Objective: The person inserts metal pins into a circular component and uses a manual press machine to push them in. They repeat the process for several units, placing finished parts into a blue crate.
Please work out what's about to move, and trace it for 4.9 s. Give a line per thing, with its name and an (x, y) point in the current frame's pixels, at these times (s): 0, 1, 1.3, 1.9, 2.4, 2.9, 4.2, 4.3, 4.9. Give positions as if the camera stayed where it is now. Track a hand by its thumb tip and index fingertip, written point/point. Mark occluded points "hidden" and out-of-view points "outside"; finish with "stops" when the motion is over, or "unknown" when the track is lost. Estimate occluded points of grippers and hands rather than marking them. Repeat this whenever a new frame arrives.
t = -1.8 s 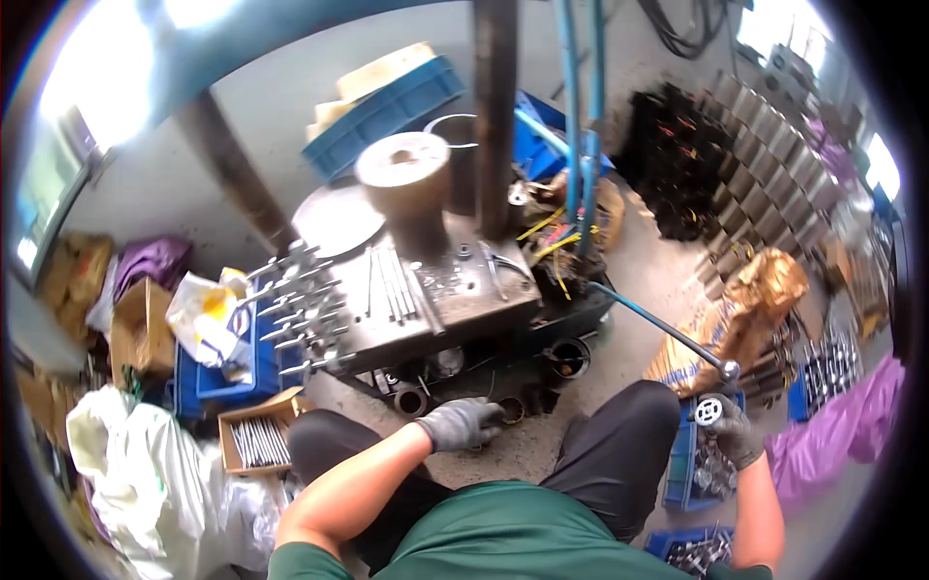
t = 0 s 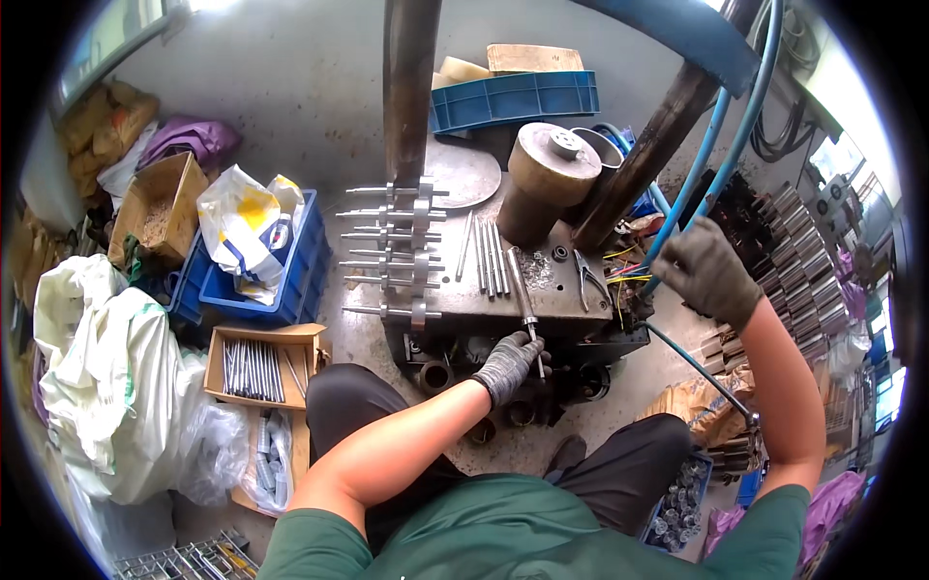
blue press lever with ball knob: (701, 371) (718, 311) (712, 312) (689, 361) (688, 368) (676, 380) (677, 385) (677, 386) (719, 317)
steel pressing sleeve: (518, 283) (463, 51) (520, 48) (553, 49) (555, 52) (572, 47) stops
steel shaft with bearing: (536, 349) (536, 118) (545, 123) (560, 103) (557, 102) (567, 102) stops
left hand: (544, 343)/(544, 343) (534, 106)/(526, 86) (549, 102)/(553, 83) (564, 110)/(563, 92) (557, 115)/(557, 104) (572, 112)/(571, 103) (576, 115)/(574, 110) (575, 115)/(573, 111) (582, 112)/(579, 117)
right hand: (660, 267)/(673, 265) (749, 252)/(765, 233) (755, 263)/(756, 259) (705, 412)/(707, 387) (706, 416)/(707, 395) (687, 449)/(690, 442) (687, 455)/(690, 448) (687, 454)/(690, 447) (775, 267)/(773, 258)

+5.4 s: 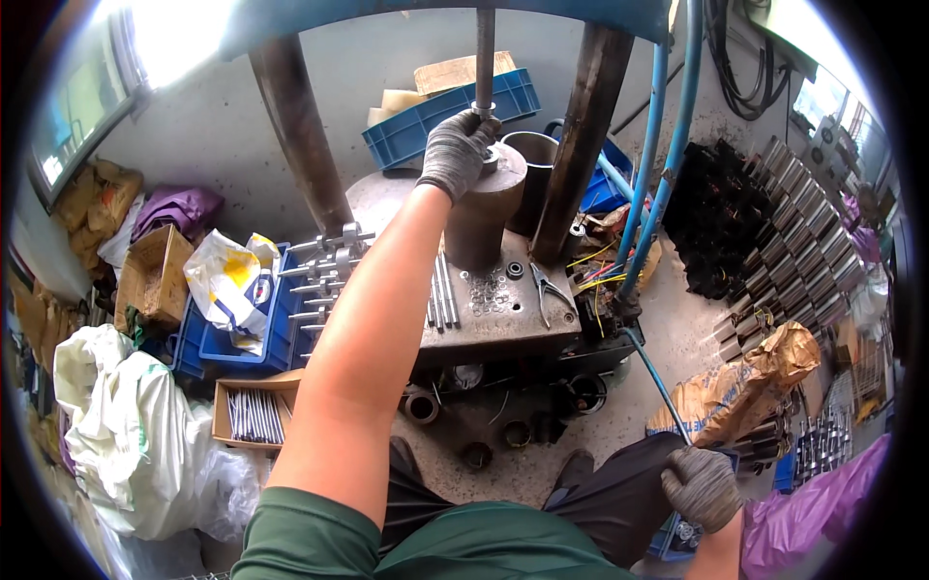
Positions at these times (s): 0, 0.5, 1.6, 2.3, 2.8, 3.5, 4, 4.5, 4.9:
blue press lever with ball knob: (663, 393) (668, 391) (668, 390) (673, 378) (695, 302) (685, 349) (689, 371) stops
steel pressing sleeve: (485, 58) (486, 63) (486, 81) (486, 84) (479, 80) (470, 254) (469, 318) (467, 309) (467, 309)
round slotted metal rotor: (491, 159) (491, 159) (491, 159) (491, 159) (487, 159) (505, 366) (494, 400) (422, 352) (352, 301)
steel shaft with bearing: (483, 116) (485, 119) hidden hidden hidden (503, 352) (490, 391) (478, 397) (326, 298)
left hand: (499, 122)/(498, 125) (500, 125)/(500, 127) (495, 120)/(495, 127) (492, 124)/(495, 121) (487, 123)/(493, 116) (500, 314)/(514, 315) (485, 350)/(498, 365) (491, 402)/(489, 398) (293, 284)/(312, 280)
right hand: (665, 475)/(674, 467) (680, 469)/(679, 454) (684, 462)/(682, 448) (698, 438)/(697, 421) (740, 218)/(741, 203) (734, 347)/(740, 331) (559, 379)/(559, 363) (546, 407)/(540, 395) (539, 414)/(534, 401)

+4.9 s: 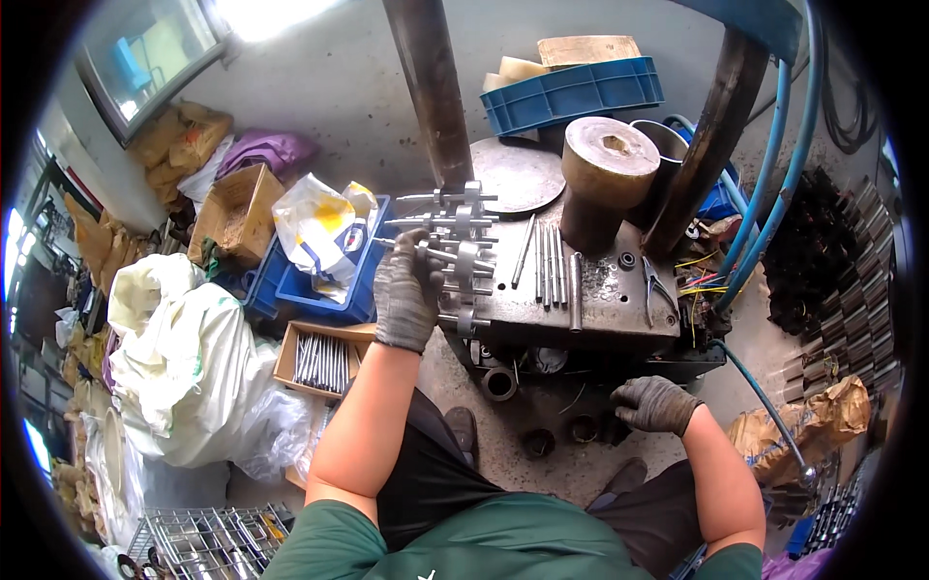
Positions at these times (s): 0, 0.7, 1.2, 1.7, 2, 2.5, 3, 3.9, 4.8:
steel shaft pin: (523, 251) (523, 251) (527, 263) (530, 270) stops
translucent plastic bearing tube: hidden hidden hidden hidden hidden hidden (328, 433) hidden (660, 301)
left hand: (402, 234)/(422, 233) (546, 316)/(548, 277) (536, 322)/(545, 281) (546, 322)/(557, 293) (356, 304)/(355, 289) (338, 438)/(327, 436) (321, 440)/(312, 449) (628, 340)/(614, 329) (593, 278)/(601, 291)
right hand: (619, 414)/(615, 399) (610, 394)/(603, 378) (609, 413)/(609, 399) (618, 409)/(615, 396) (626, 414)/(623, 406) (636, 420)/(631, 411) (623, 417)/(621, 401) (594, 371)/(593, 350) (661, 299)/(673, 275)

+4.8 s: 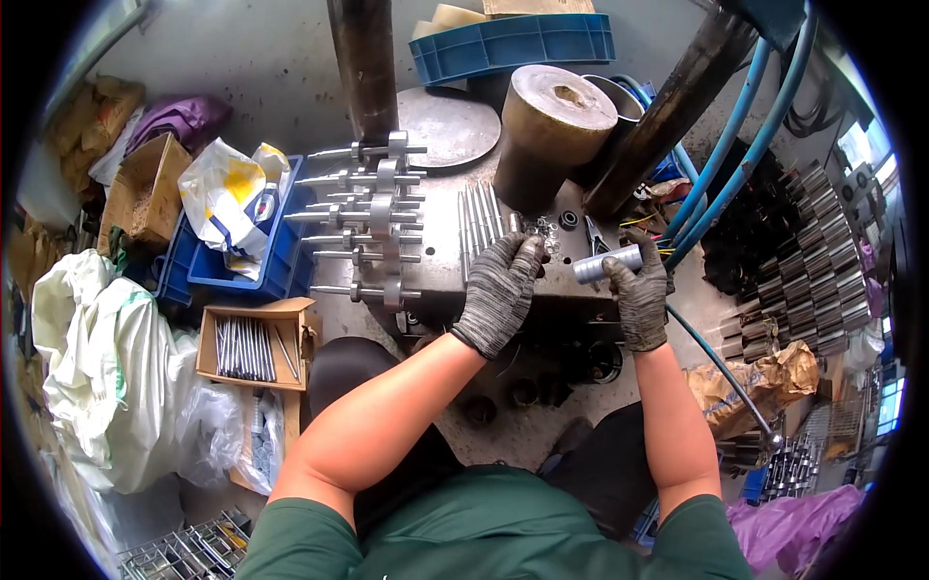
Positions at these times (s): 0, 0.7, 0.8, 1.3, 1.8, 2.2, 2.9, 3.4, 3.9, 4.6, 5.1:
steel shaft pin: (463, 236) (463, 236) (463, 236) (463, 236) (463, 236) (463, 236) (463, 236) (466, 252) (548, 324) (576, 345) (578, 344)
translucent plastic bearing tube: (607, 264) (640, 201) (620, 223) (569, 289) (412, 252) hidden hidden hidden hidden hidden hidden
stack of ball bearings: (601, 265) (588, 236) stops
small ball bearing: hidden hidden hidden hidden hidden hidden (601, 220) (600, 219) (597, 266) (591, 308) (594, 309)
left hand: (537, 240)/(544, 255) (517, 254)/(542, 269) (507, 248)/(538, 265) (539, 262)/(544, 261) (397, 276)/(396, 240) (94, 332)/(108, 311) (473, 301)/(465, 274) (456, 279)/(446, 258) (546, 354)/(553, 336) (563, 378)/(566, 364) (562, 373)/(564, 362)
right hand: (608, 262)/(620, 237) (628, 200)/(663, 165) (628, 223)/(654, 182) (568, 296)/(575, 273) (595, 280)/(578, 256) (592, 293)/(587, 277) (611, 250)/(619, 224) (596, 242)/(601, 218) (607, 269)/(600, 255) (602, 299)/(581, 291) (601, 301)/(579, 299)

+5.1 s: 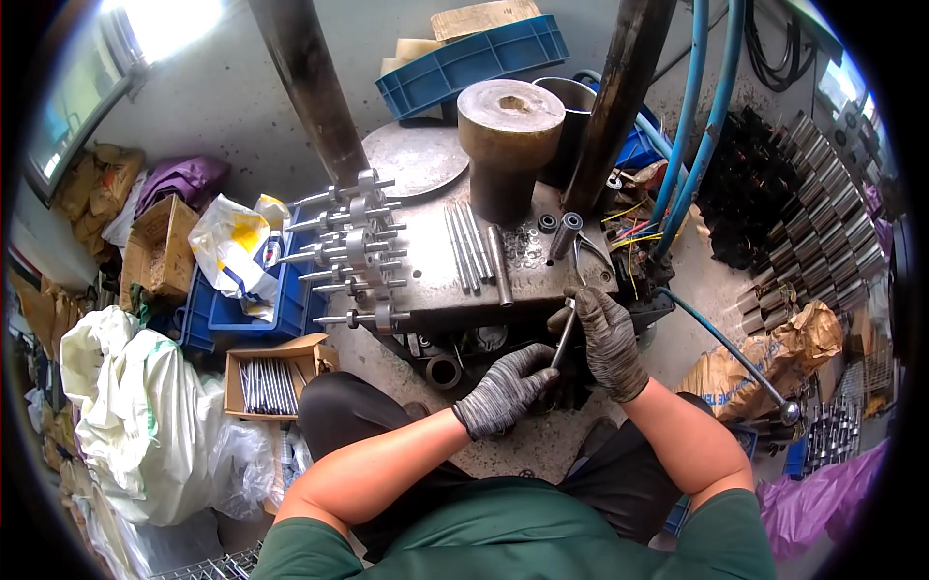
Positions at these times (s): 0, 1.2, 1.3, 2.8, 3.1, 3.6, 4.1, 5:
steel shaft pin: (563, 341) (673, 364) (684, 372) hidden hidden hidden hidden hidden
left hand: (558, 372)/(561, 362) (527, 403)/(529, 381) (523, 406)/(527, 384) (464, 419)/(464, 405) (456, 424)/(456, 408) (466, 425)/(463, 410) (497, 421)/(500, 403) (622, 473)/(641, 435)
right hand: (581, 296)/(562, 298) (665, 380)/(668, 368) (680, 386)/(685, 376) (718, 448)/(719, 447) (713, 443)/(715, 441) (724, 449)/(730, 458) (735, 480)/(720, 483) (672, 425)/(659, 434)

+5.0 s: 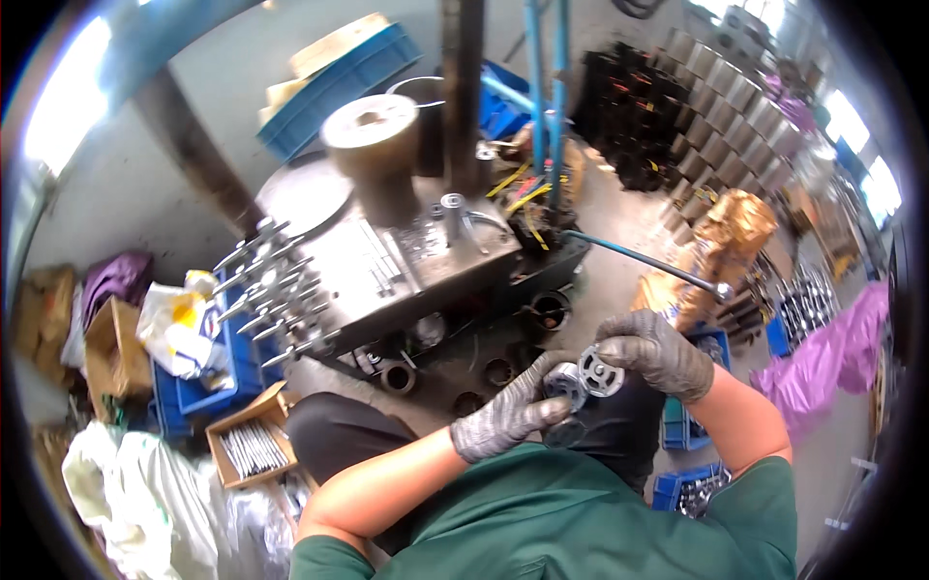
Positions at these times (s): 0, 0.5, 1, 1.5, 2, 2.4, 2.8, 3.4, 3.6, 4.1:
steel shaft pin: hidden hidden (513, 358) (507, 374) (511, 371) (503, 358) (493, 337) (469, 316) stops
small ball bearing: hidden hidden hidden (503, 358) (507, 355) (497, 343) (492, 339) (456, 302) (454, 296) (450, 297)
round slotted metal rotor: hidden (532, 326) (516, 307) (496, 329) (499, 325) (486, 310) (474, 289) (402, 118) (379, 108) (371, 118)
round slotted metal rotor: (601, 371) (511, 339) (419, 354) (423, 329) stops
round slotted metal rotor: (565, 386) (468, 364) (391, 343) (395, 331) stops
left hand: (566, 403)/(584, 368) (482, 360)/(510, 367) (396, 349)/(405, 343) (405, 331)/(403, 327) (417, 335)/(415, 333) (479, 366)/(478, 352) (506, 359)/(509, 349) (484, 318)/(486, 319) (472, 308)/(477, 309) (471, 311)/(470, 307)
right hand: (600, 346)/(597, 360) (531, 329)/(507, 351) (530, 285)/(495, 313) (505, 311)/(482, 338) (507, 304)/(481, 326) (498, 316)/(480, 298) (473, 309)/(475, 271) (408, 125)/(414, 83) (380, 113)/(387, 84) (510, 170)/(509, 155)

